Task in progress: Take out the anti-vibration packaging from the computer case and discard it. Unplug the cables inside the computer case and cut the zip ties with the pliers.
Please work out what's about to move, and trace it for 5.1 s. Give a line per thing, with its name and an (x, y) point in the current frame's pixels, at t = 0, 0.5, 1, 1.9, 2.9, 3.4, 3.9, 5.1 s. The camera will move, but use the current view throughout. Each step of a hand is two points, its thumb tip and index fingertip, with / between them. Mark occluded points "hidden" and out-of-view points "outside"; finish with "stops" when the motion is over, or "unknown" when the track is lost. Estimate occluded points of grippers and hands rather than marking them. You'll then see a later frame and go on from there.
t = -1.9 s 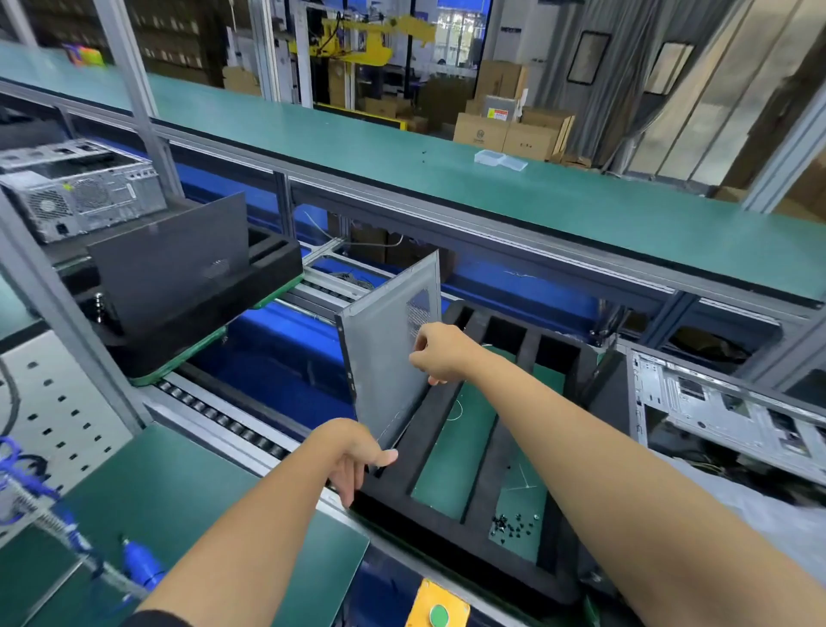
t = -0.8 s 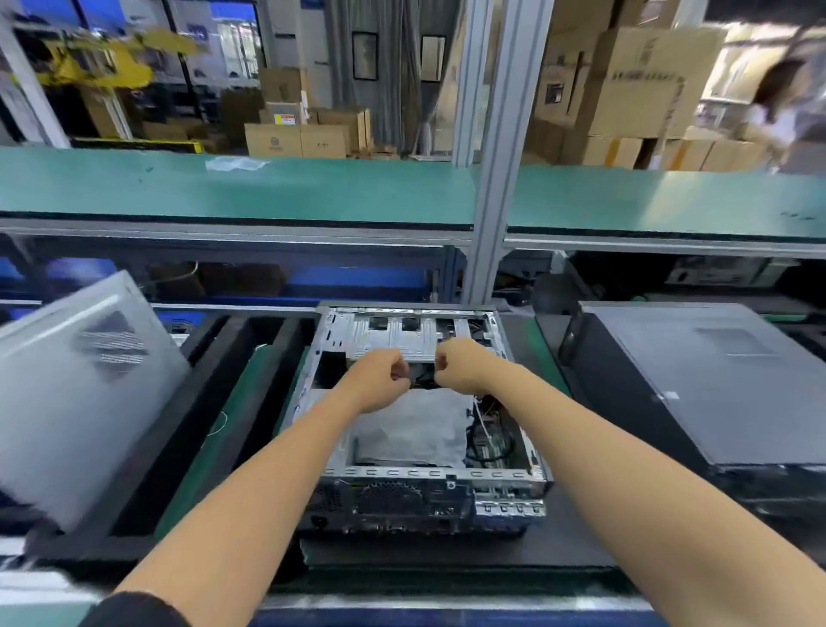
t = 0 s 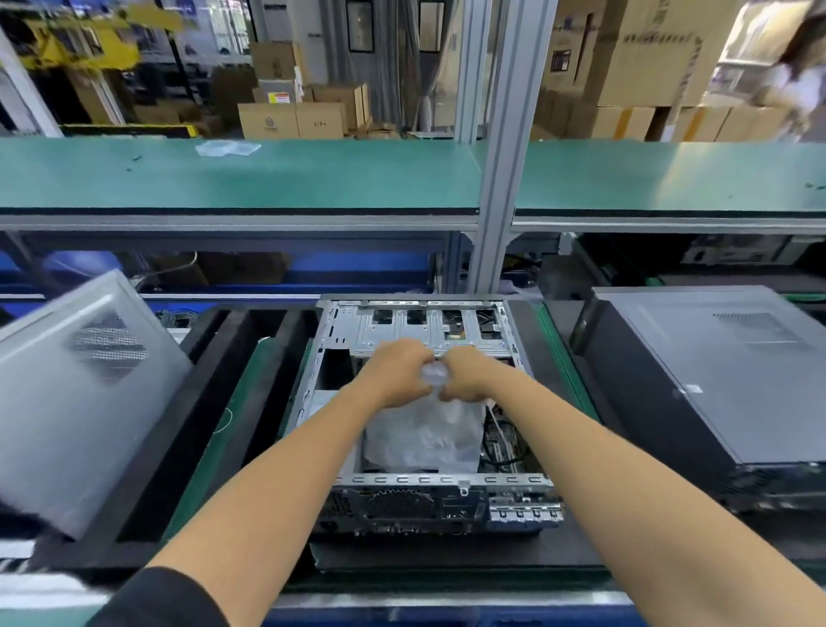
white foam packaging bag: (423, 427) (402, 332) (282, 421) outside outside outside stops
left hand: (425, 378)/(420, 372) (408, 309)/(388, 304) (314, 378)/(299, 386) outside outside outside (229, 421)/(241, 412) (395, 339)/(390, 340)
right hand: (439, 396)/(447, 380) (426, 318)/(435, 316) (336, 388)/(338, 387) outside outside outside (258, 402)/(257, 407) (475, 329)/(479, 328)

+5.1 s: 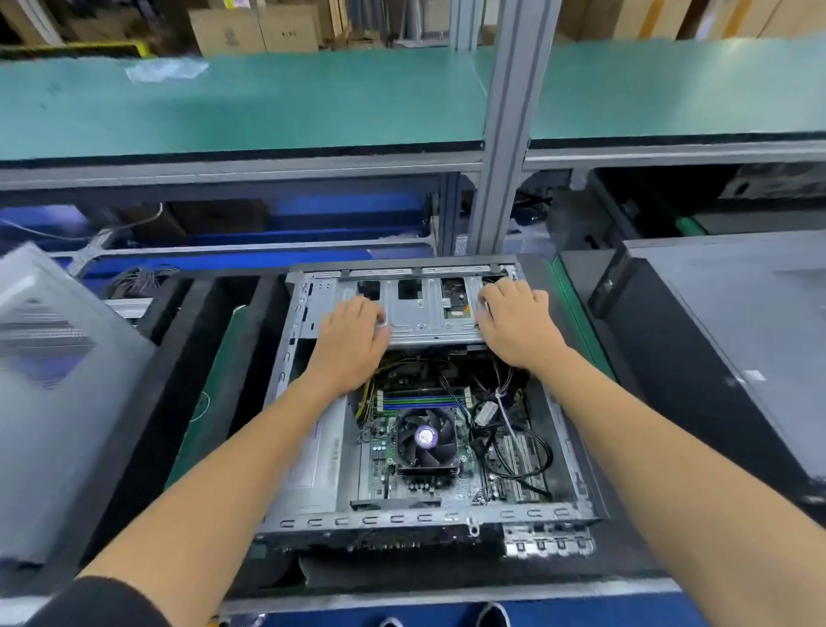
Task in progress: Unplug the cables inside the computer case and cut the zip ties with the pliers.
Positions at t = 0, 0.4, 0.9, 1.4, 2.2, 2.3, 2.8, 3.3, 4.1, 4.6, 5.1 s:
black cable bundle: (501, 433) (501, 433) (501, 433) (501, 433) (507, 419) (505, 412) (505, 427) (511, 427) (499, 425) (402, 370) (383, 422)
left hand: (384, 323)/(378, 322) (385, 322)/(381, 320) (384, 321)/(380, 318) (416, 332)/(416, 334) (497, 362)/(496, 381) (492, 362)/(492, 372) (518, 356)/(527, 369) (516, 360)/(526, 374) (507, 355)/(512, 378) (397, 307)/(401, 325) (417, 345)/(403, 371)
right hand: (483, 306)/(487, 302) (484, 306)/(489, 300) (484, 302)/(490, 301) (528, 307)/(500, 299) (518, 299)/(499, 310) (517, 300)/(498, 310) (517, 300)/(500, 310) (509, 300)/(497, 310) (513, 301)/(492, 312) (510, 310)/(501, 316) (487, 335)/(485, 342)

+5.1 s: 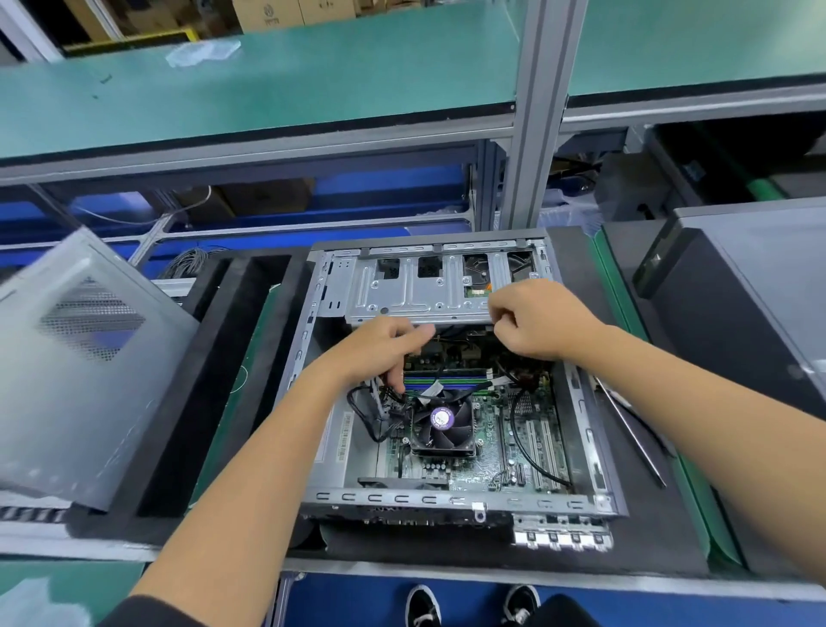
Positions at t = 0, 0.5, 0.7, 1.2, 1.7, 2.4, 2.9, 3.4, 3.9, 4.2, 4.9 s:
black cable bundle: (394, 403) (430, 421) (444, 416) (468, 420) (481, 415) (436, 373) (431, 374) (426, 370) (426, 376) stops
left hand: (431, 326)/(418, 353) (400, 354)/(427, 351) (434, 365)/(464, 368) (512, 393)/(509, 376) (516, 384)/(510, 376) (502, 372)/(511, 370) (500, 371)/(508, 371) (504, 373)/(510, 372) stops
right hand: (507, 317)/(505, 324) (510, 286)/(506, 290) stops

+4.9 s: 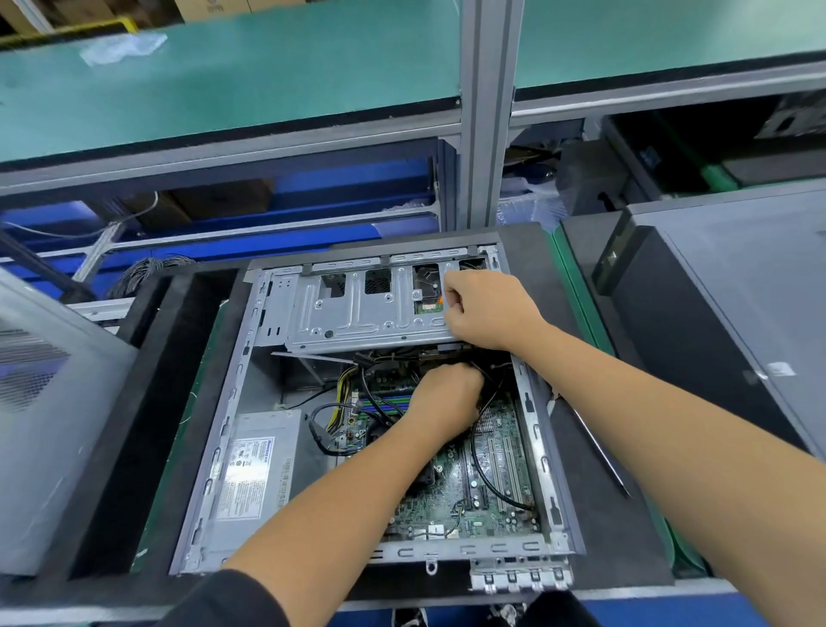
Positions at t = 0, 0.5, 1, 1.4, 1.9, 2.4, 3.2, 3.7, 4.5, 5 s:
black cable bundle: (374, 403) (366, 402) (410, 426) (411, 414) (416, 414) (408, 408) stops
left hand: (462, 396)/(465, 394) (464, 392)/(466, 383) (416, 379)/(418, 382) (396, 381)/(389, 384) (397, 382)/(399, 389) (396, 362)/(400, 355) (401, 362)/(401, 348) (407, 368)/(405, 353) (408, 373)/(403, 372) (405, 373)/(400, 372)

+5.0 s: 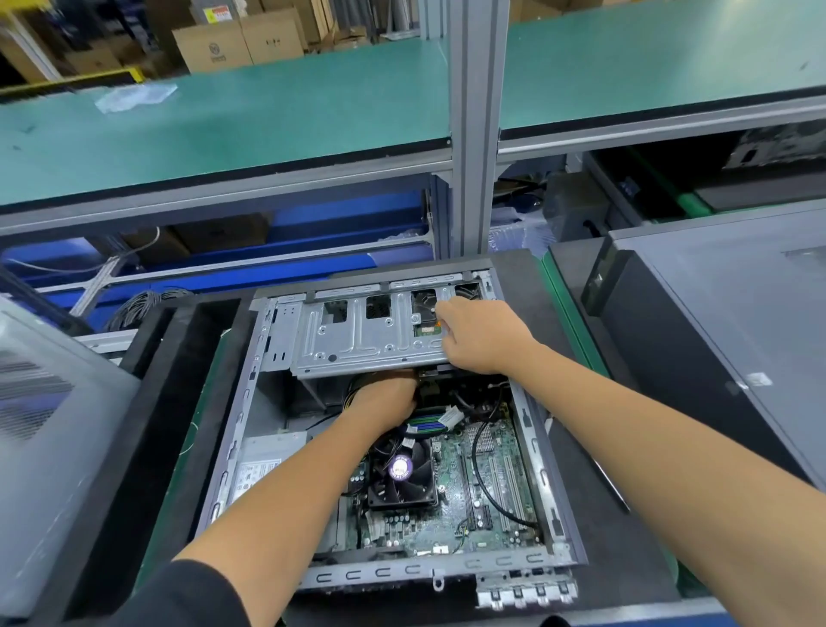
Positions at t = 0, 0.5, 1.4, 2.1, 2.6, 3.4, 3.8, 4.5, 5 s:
left hand: (406, 396)/(401, 396) (405, 392)/(404, 389) (404, 391)/(401, 387) (405, 393)/(402, 384) (409, 391)/(407, 377) (406, 392)/(405, 384) (408, 393)/(407, 379) (406, 394)/(403, 388) (405, 392)/(403, 381)

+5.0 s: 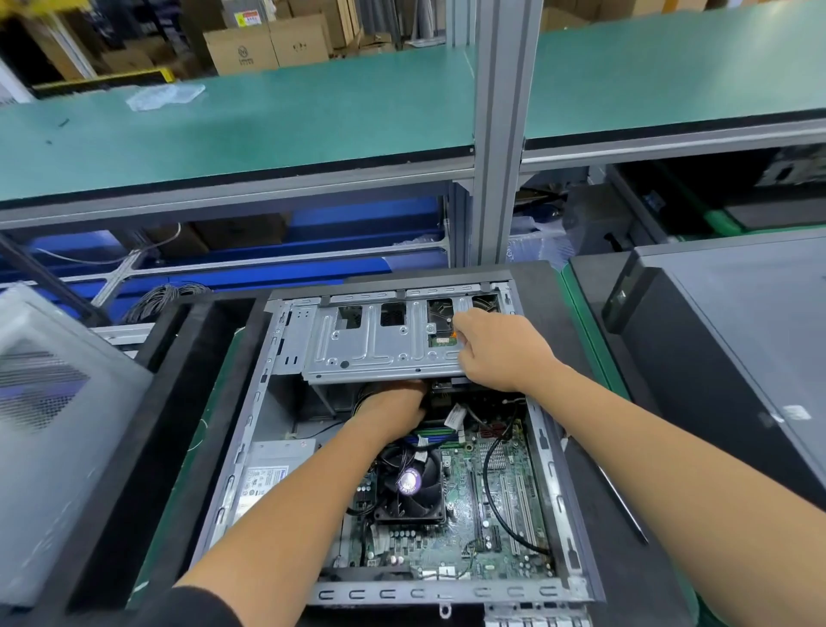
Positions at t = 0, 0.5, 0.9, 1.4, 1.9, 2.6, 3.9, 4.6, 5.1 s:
black cable bundle: (410, 450) (409, 450) (410, 448) (408, 449) (404, 447) (389, 480) (401, 374) (445, 273) (445, 279)
left hand: (417, 401)/(415, 390) (420, 398)/(419, 385) (420, 399)/(420, 385) (417, 400)/(412, 397) (415, 406)/(409, 406) (440, 411)/(412, 410) (398, 313)/(397, 298) (374, 247)/(383, 273) (372, 225)/(377, 214)
right hand: (464, 340)/(467, 339) (464, 341)/(466, 339) (463, 342)/(466, 338) (464, 337)/(467, 338) (464, 339)/(467, 339) (462, 339)/(466, 341) (378, 350)/(372, 306) (442, 242)/(424, 244) (453, 255)/(449, 274)

